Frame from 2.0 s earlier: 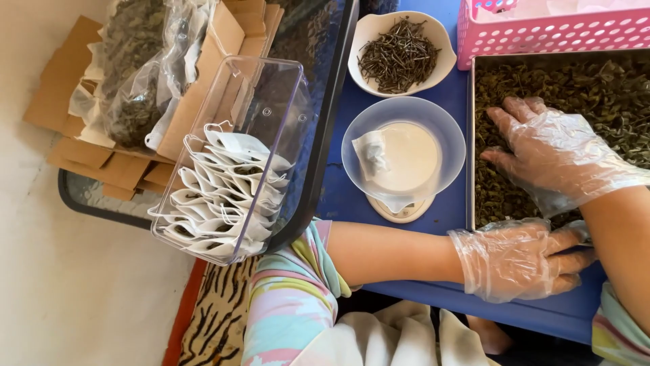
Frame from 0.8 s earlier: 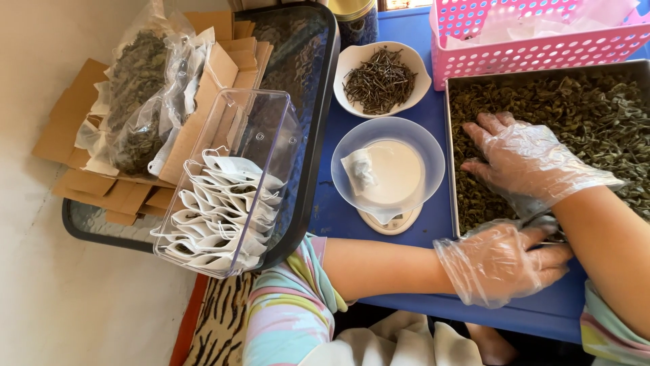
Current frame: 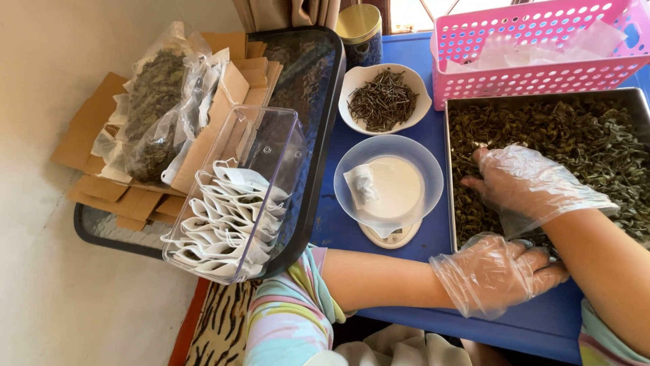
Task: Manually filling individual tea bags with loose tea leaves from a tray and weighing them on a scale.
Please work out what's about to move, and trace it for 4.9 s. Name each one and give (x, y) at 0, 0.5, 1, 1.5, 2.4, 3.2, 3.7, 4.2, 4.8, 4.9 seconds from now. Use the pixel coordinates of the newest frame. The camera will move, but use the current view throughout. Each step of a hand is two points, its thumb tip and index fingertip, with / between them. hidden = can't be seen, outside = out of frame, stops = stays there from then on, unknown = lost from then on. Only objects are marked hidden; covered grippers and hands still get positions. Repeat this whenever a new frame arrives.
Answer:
white drawstring tea bag: hidden hidden hidden hidden (559, 17) (528, 135) (522, 154) (539, 143) (512, 154) (514, 154)
left hand: (532, 279)/(567, 264) (531, 281)/(571, 269) (534, 280)/(573, 270) (541, 292)/(570, 269) (533, 271)/(571, 254) (509, 183)/(485, 138) (502, 186)/(507, 167) (506, 184)/(509, 165) (498, 177)/(496, 168) (494, 178)/(495, 173)
right hand: (464, 182)/(488, 166) (464, 179)/(492, 170) (557, 140)/(525, 123) (481, 59)/(472, 47) (596, 27)/(575, 7) (557, 154)/(552, 133) (547, 156)/(535, 147) (550, 152)/(553, 142) (531, 170)/(524, 157) (525, 172)/(526, 165)

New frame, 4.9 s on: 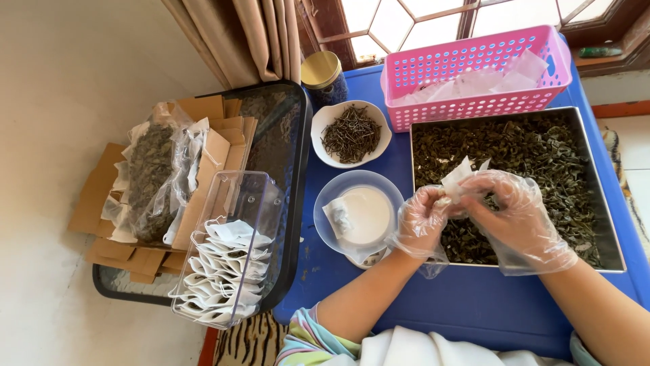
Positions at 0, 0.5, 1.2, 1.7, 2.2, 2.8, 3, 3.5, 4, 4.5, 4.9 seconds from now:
white drawstring tea bag: (456, 181) (449, 190) (447, 196) (445, 194) (438, 190) (444, 193) (444, 193) (448, 192) (449, 198) (448, 197) (454, 201)
left hand: (446, 200)/(447, 195) (454, 202)/(452, 202) (450, 201)/(452, 204) (449, 202)/(445, 202) (450, 200)/(445, 204) (454, 204)/(448, 206) (456, 204)/(450, 208) (458, 205)/(455, 205) (450, 206)/(454, 214) (452, 207)/(458, 216) (457, 208)/(459, 222)
right hand: (463, 199)/(462, 192) (457, 201)/(461, 203) (459, 202)/(461, 209) (458, 205)/(457, 206) (460, 204)/(457, 205) (463, 209)/(458, 207) (465, 210)/(460, 208) (466, 203)/(464, 203) (463, 212)/(463, 213) (469, 207)/(466, 211) (470, 213)/(464, 217)

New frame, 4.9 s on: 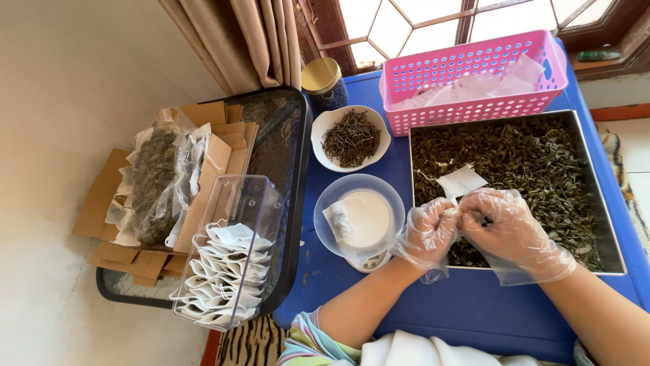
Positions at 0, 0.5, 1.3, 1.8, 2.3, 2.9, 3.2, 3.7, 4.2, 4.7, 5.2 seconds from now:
white drawstring tea bag: (452, 202) (449, 202) (456, 198) (455, 196) (458, 204) (459, 195) (455, 202) (461, 198) (456, 205) (461, 201) (461, 221)
left hand: (455, 209)/(457, 223) (444, 207)/(451, 218) (456, 206)/(452, 213) (446, 204)/(449, 210) (448, 210)/(456, 218) (460, 210)/(461, 217) (456, 211)/(458, 226) (455, 211)/(457, 229) (457, 212)/(443, 233) (457, 224)/(438, 239) (481, 233)/(464, 195)
right hand: (469, 214)/(463, 218) (459, 220)/(454, 219) (455, 213)/(456, 220) (455, 214)/(457, 222) (475, 212)/(472, 218) (471, 219)/(470, 224) (472, 214)/(476, 221) (473, 208)/(480, 214) (469, 212)/(465, 210) (471, 215)/(470, 214) (471, 220)/(471, 218)

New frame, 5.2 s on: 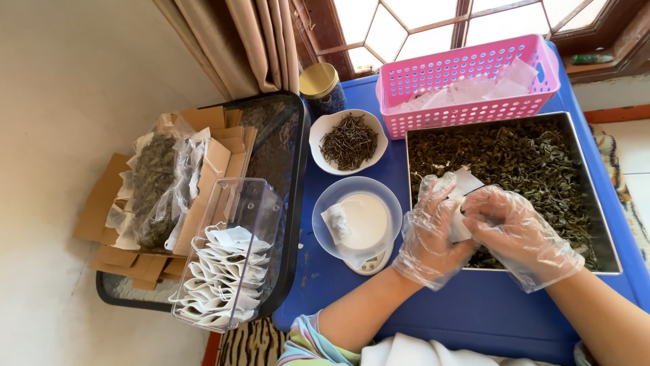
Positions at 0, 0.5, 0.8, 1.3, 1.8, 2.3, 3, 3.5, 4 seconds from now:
left hand: (478, 232)/(460, 195) (463, 216)/(457, 212) (460, 218)/(454, 207) (458, 219)/(458, 215) (463, 222)/(458, 209) (461, 224)/(459, 210) (457, 225)/(452, 207) (464, 226)/(454, 206) (466, 227)/(451, 201)
right hand: (468, 220)/(468, 218) (477, 203)/(475, 188) (459, 238)/(457, 206) (481, 198)/(477, 178) (483, 209)/(466, 191) (483, 212)/(476, 199) (478, 213)/(476, 202) (474, 214)/(462, 215) (485, 206)/(475, 205)

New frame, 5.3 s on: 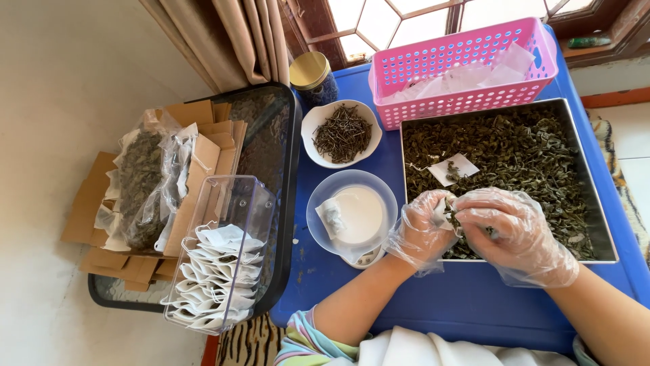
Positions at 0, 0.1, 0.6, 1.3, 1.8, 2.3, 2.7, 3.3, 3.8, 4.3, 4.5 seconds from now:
white drawstring tea bag: (445, 213) (443, 214) (447, 212) (447, 210) (453, 203) (456, 201) (458, 197) (461, 199) (462, 202) (461, 208) (460, 208)
left hand: (461, 220)/(456, 210) (464, 219)/(457, 212) (461, 219)/(456, 207) (462, 216)/(446, 200) (452, 206)/(449, 196) (441, 198)/(435, 196) (426, 192)/(427, 190) (444, 199)/(441, 196) (444, 198)/(442, 198) (450, 205)/(452, 201) (447, 204)/(449, 201)
right hand: (463, 223)/(459, 216) (459, 225)/(455, 219) (465, 220)/(461, 216) (441, 227)/(457, 202) (476, 193)/(472, 188) (478, 196)/(476, 180) (484, 191)/(479, 186) (483, 189)/(482, 189) (472, 202)/(471, 186) (471, 197)/(474, 195) (471, 199)/(471, 198)

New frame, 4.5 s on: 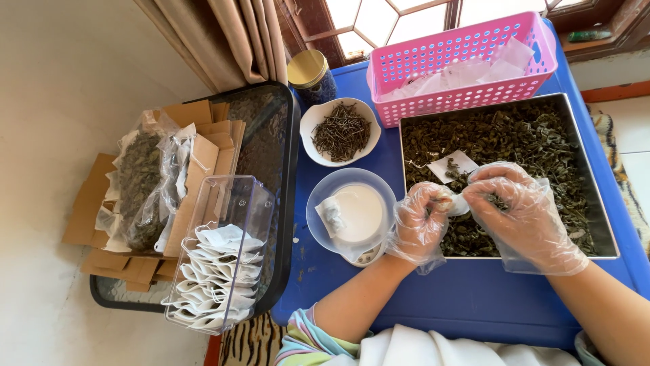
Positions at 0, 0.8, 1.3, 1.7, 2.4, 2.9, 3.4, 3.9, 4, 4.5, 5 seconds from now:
white drawstring tea bag: (458, 204) (458, 201) (455, 203) (453, 203) (441, 198) stops
left hand: (445, 200)/(447, 198) (436, 195)/(437, 192) (438, 196)/(440, 195) (441, 199)/(442, 195) (453, 205)/(441, 187) (449, 206)/(440, 183) (452, 208)/(442, 184) (451, 213)/(442, 184) (451, 213)/(443, 184) (453, 211)/(441, 184) (453, 208)/(440, 184)
right hand: (469, 195)/(469, 194) (477, 200)/(465, 189) (475, 205)/(463, 199) (453, 209)/(456, 210) (483, 187)/(474, 175) (484, 189)/(479, 182) (471, 177)/(474, 167) (459, 184)/(462, 173) (461, 183)/(464, 173) (464, 188)/(461, 178) (480, 199)/(462, 195)

